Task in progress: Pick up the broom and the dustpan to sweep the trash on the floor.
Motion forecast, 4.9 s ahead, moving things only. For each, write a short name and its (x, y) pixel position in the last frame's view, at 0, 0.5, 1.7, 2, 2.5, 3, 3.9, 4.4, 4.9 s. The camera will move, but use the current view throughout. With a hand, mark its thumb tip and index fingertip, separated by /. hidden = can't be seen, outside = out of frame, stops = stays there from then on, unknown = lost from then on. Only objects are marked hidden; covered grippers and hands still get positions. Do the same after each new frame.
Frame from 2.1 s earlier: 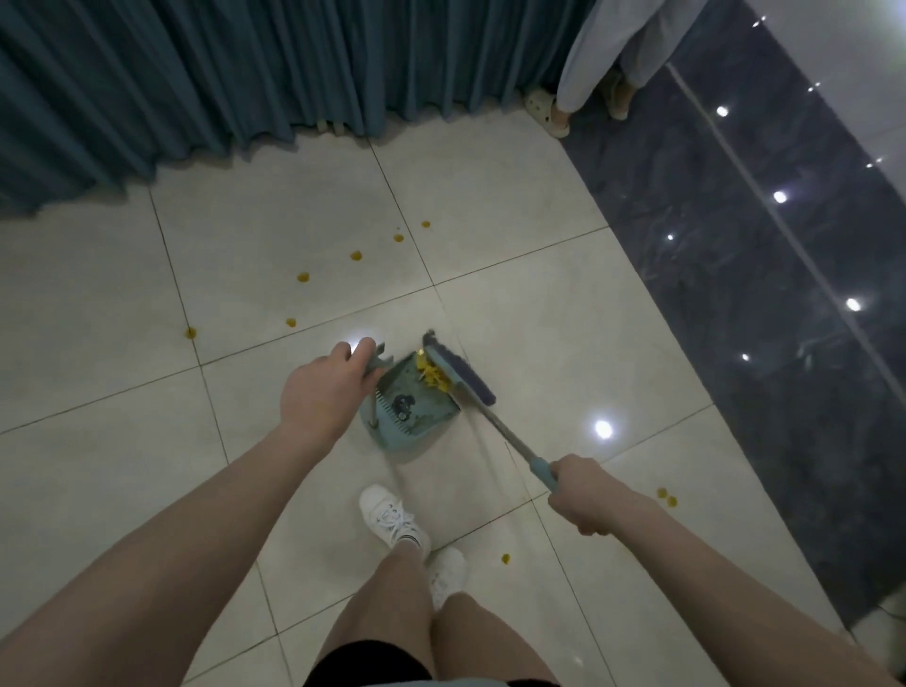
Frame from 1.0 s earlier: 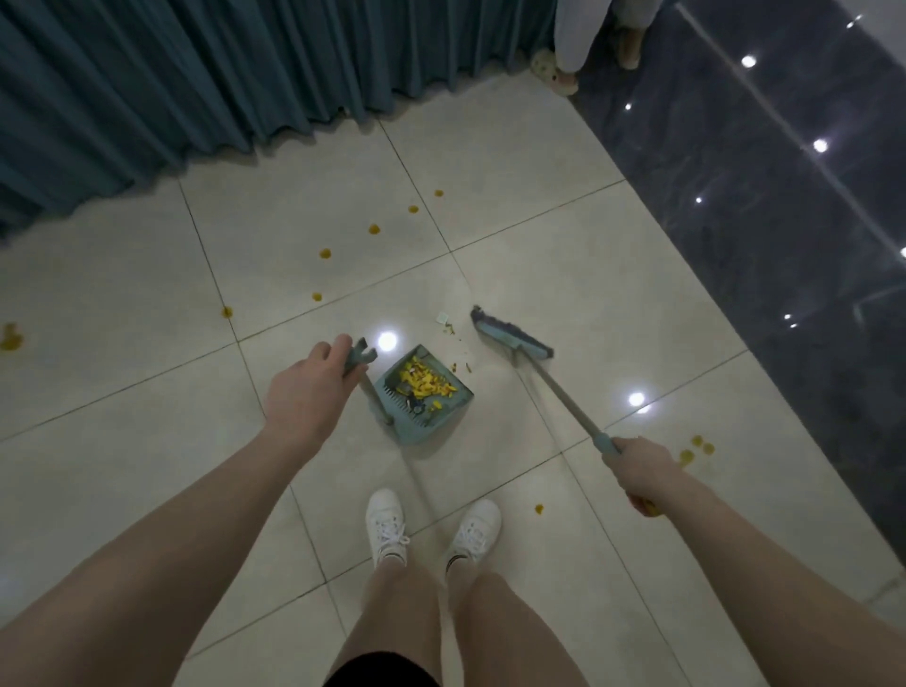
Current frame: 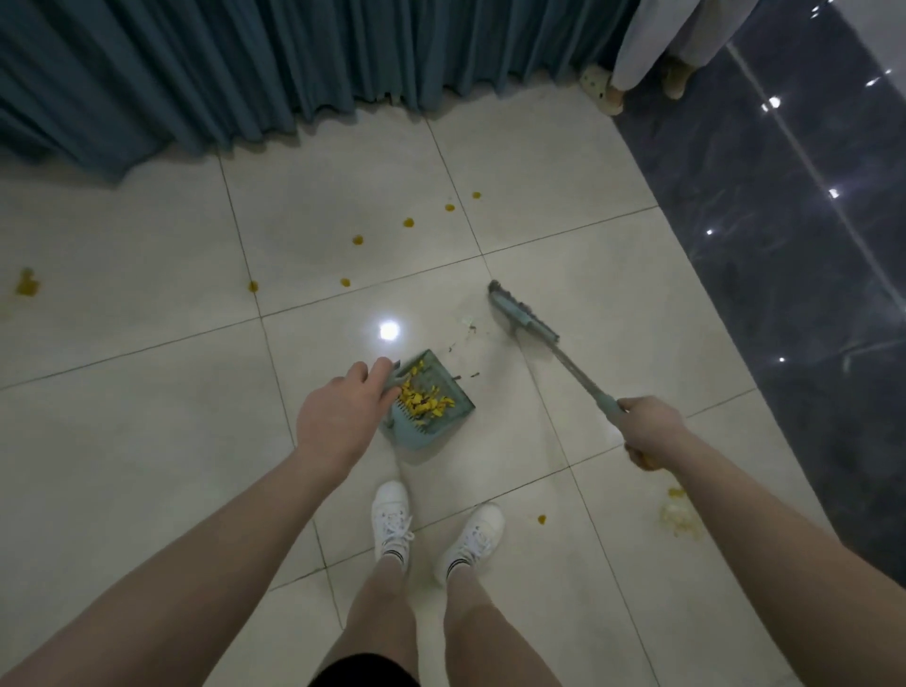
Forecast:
green broom: (555, 348) (507, 405) (497, 482) (505, 453) (540, 357) (489, 442) (481, 356) (467, 455) (498, 358)
green long-handled dustpan: (426, 401) (422, 404) (395, 456) (399, 460) (389, 440) (387, 444) (368, 437) (351, 449) (347, 428)
pile of yellow scraps: (423, 399) (420, 399) (394, 450) (395, 459) (386, 440) (384, 441) (364, 438) (349, 453) (344, 432)
left hand: (395, 392)/(379, 375) (397, 386)/(381, 373) (360, 440)/(343, 427) (354, 449)/(337, 436) (348, 449)/(331, 435) (352, 434)/(336, 420) (328, 446)/(310, 439) (323, 440)/(304, 436) (310, 400)/(287, 392)
right hand: (607, 404)/(612, 425) (626, 482)/(619, 472) (630, 568)/(622, 553) (655, 512)/(640, 495) (596, 407)/(605, 426) (629, 510)/(617, 490) (547, 406)/(550, 413) (601, 494)/(593, 489) (627, 403)/(632, 395)

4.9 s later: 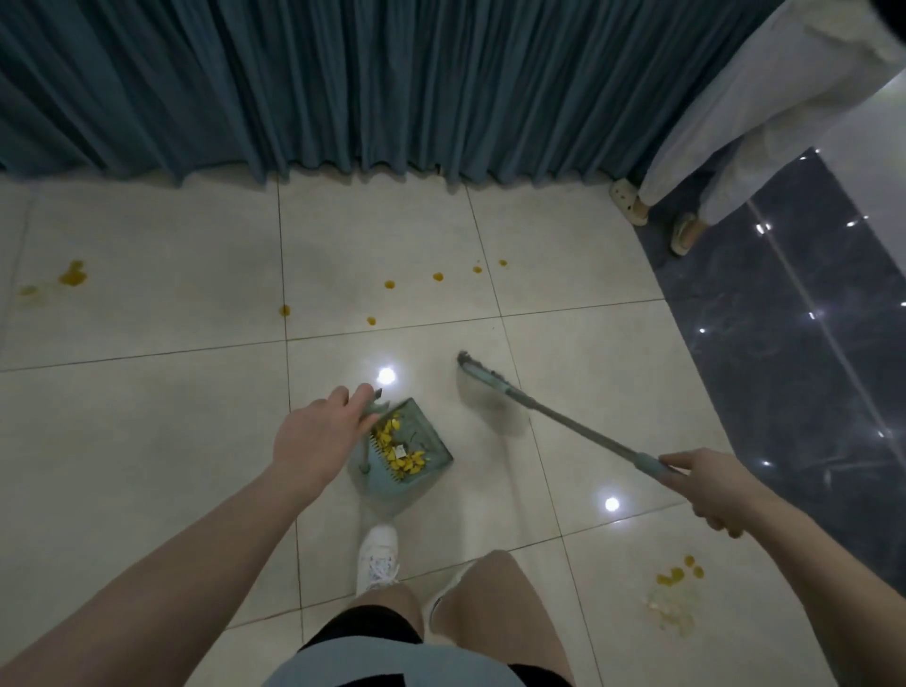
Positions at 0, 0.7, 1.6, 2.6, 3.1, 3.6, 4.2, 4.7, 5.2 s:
green broom: (538, 407) (590, 329) (489, 471) (483, 497) (575, 429) (661, 414) (617, 538) outside outside
green long-handled dustpan: (402, 448) (471, 347) (417, 441) (381, 474) (437, 419) (538, 349) (602, 365) (516, 651) outside
pile of yellow scraps: (399, 450) (469, 350) (410, 440) (379, 479) (433, 424) (535, 351) (599, 361) (509, 640) outside
left hand: (374, 416)/(355, 406) (430, 329)/(406, 324) (389, 401)/(373, 391) (343, 430)/(324, 419) (402, 350)/(382, 336) (531, 286)/(532, 248) (625, 320)/(644, 300) (600, 581)/(650, 587) outside
right hand: (655, 463)/(657, 457) (636, 367)/(639, 382) (600, 527)/(593, 523) (586, 567)/(584, 560) (677, 503)/(668, 500) (724, 517)/(717, 510) outside outside unknown

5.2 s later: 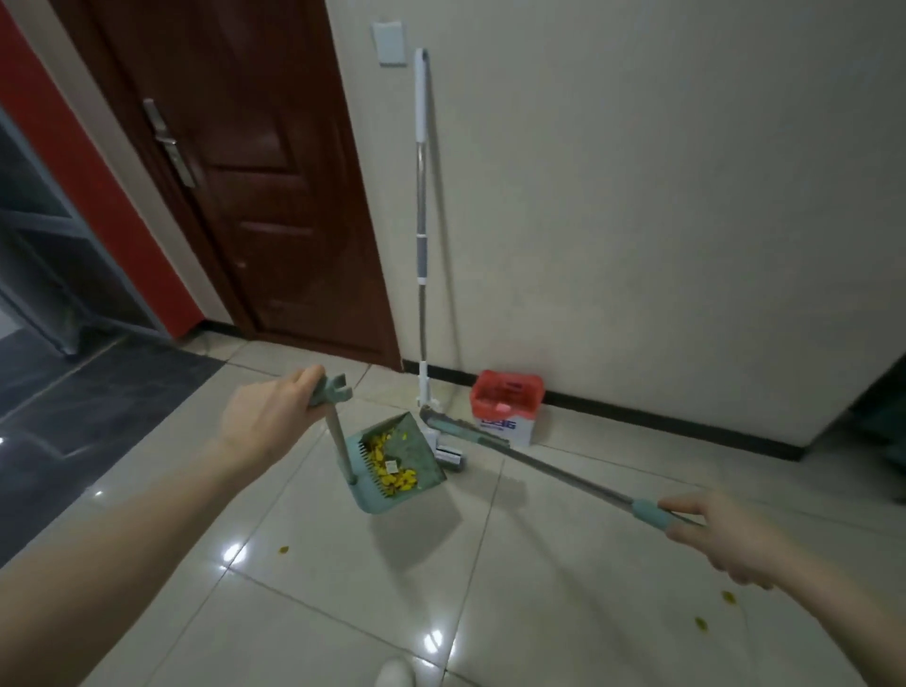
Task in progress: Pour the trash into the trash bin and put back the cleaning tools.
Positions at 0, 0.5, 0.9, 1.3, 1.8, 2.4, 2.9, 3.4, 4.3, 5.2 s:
green broom: (538, 465) (575, 367) (551, 312) (549, 309) (548, 323) (570, 334) (565, 327) (575, 333) (582, 337) (592, 349)
green long-handled dustpan: (392, 462) (465, 321) (474, 281) (474, 306) (491, 306) (503, 300) (508, 294) (503, 298) (511, 292) (495, 295)
pile of yellow scraps: (389, 467) (464, 326) (472, 286) (472, 311) (491, 314) (496, 316) (504, 313) (497, 314) hidden hidden
left hand: (330, 404)/(313, 385) (425, 295)/(416, 277) (453, 282)/(447, 275) (453, 305)/(452, 302) (449, 322)/(471, 310) (465, 303)/(485, 291) (481, 286)/(500, 284) (472, 288)/(491, 282) (485, 277)/(503, 280) (474, 276)/(489, 260)
right hand: (671, 525)/(657, 501) (683, 420)/(678, 408) (624, 342)/(622, 339) (617, 323)/(616, 322) (604, 345)/(602, 347) (638, 364)/(634, 363) (618, 357)/(610, 355) (638, 364)/(631, 361) (648, 374)/(647, 375) (673, 380)/(678, 383)

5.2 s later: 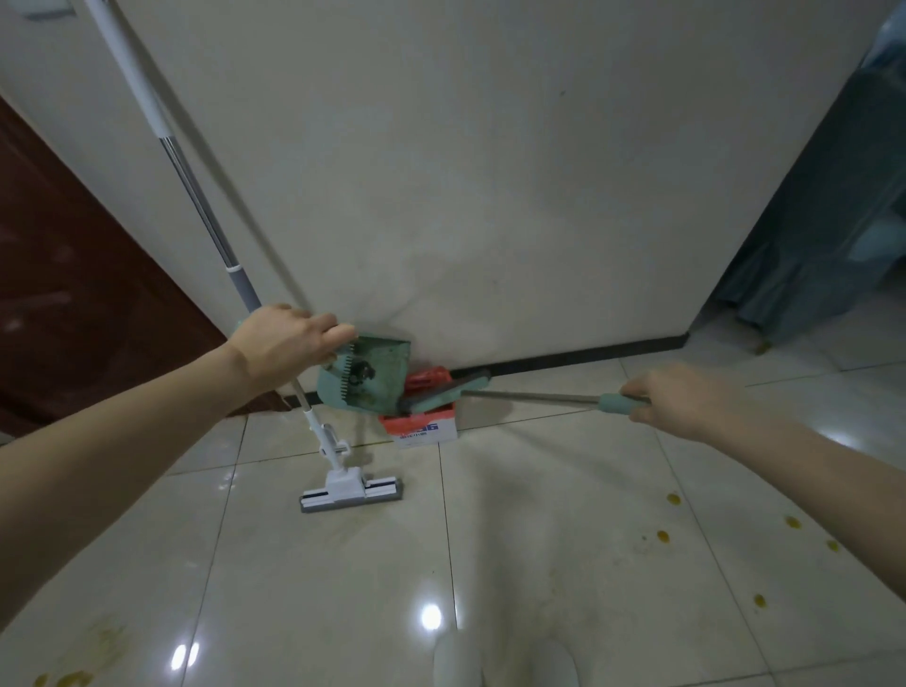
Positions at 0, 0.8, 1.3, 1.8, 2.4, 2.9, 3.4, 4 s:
green broom: (517, 397) (602, 420) (603, 390) (568, 333) (539, 322) (542, 329) (547, 331) (540, 319)
green long-handled dustpan: (365, 374) (498, 383) (523, 370) (520, 367) (531, 378) (532, 375) (534, 377) (524, 368)
left hand: (323, 354)/(335, 330) (479, 338)/(492, 310) (528, 306)/(539, 285) (513, 270)/(526, 260) (531, 282)/(541, 266) (552, 281)/(548, 266) (557, 276)/(554, 264) (539, 274)/(547, 245)
right hand: (628, 414)/(634, 414) (799, 411)/(792, 387) (714, 303)/(710, 293) (568, 207)/(570, 192) (545, 193)/(549, 183) (555, 194)/(557, 183) (552, 196)/(551, 185) (544, 195)/(544, 179)

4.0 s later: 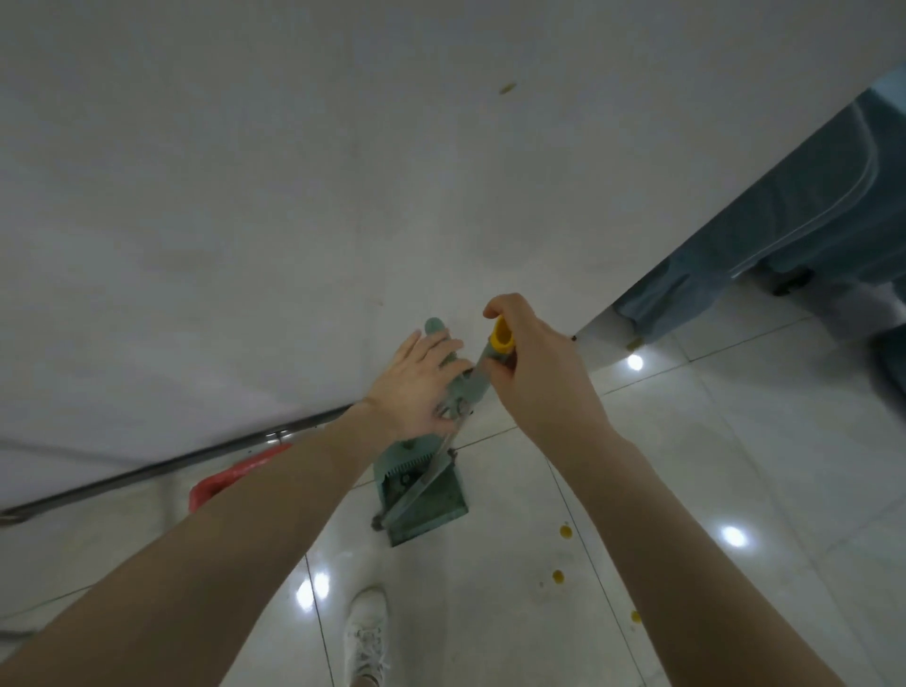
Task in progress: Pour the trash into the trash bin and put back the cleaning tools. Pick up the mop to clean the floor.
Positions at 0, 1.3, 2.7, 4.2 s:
green broom: (447, 442) (428, 465) stops
white sponge mop: (61, 634) (61, 634) (155, 483) (155, 686)
left hand: (456, 423)/(464, 359) outside outside outside

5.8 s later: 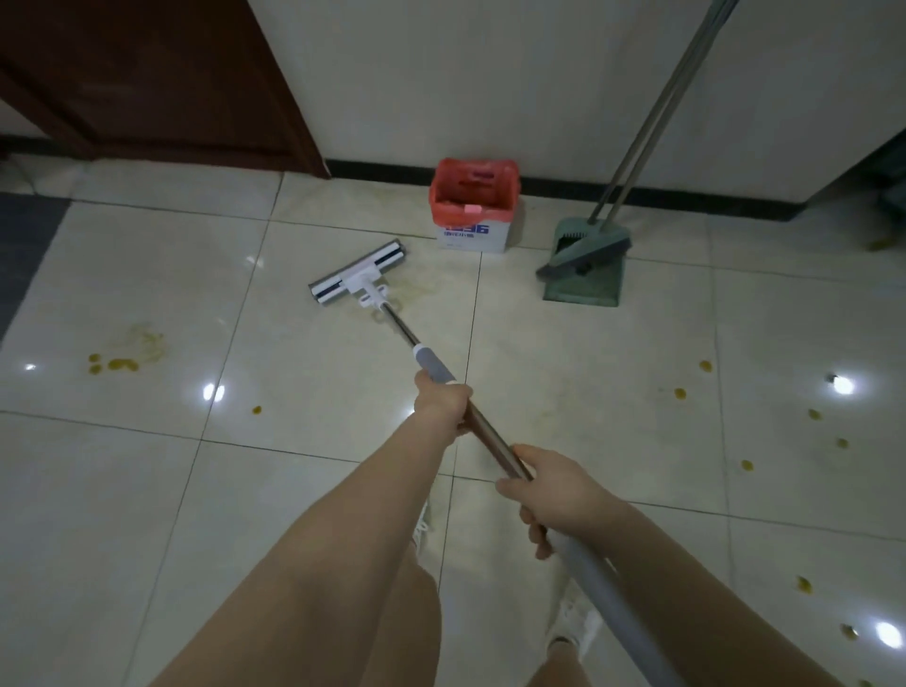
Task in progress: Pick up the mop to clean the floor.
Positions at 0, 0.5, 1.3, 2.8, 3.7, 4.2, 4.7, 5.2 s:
white sponge mop: (437, 368) (599, 461) (348, 286) (478, 380) (216, 284) (349, 500) (410, 588) (191, 514)
left hand: (468, 391)/(436, 373) (637, 488)/(596, 465) (381, 314)/(359, 302) (531, 391)/(491, 388) (259, 292)/(249, 288) (410, 491)/(381, 487) (455, 560)/(429, 556) (250, 499)/(237, 498)
right hand: (505, 483)/(496, 465) (747, 612)/(717, 570) (382, 361)/(385, 353) (584, 506)/(538, 427) (274, 342)/(249, 308) (477, 595)/(406, 522) (562, 683)/(477, 613) (277, 575)/(242, 526)

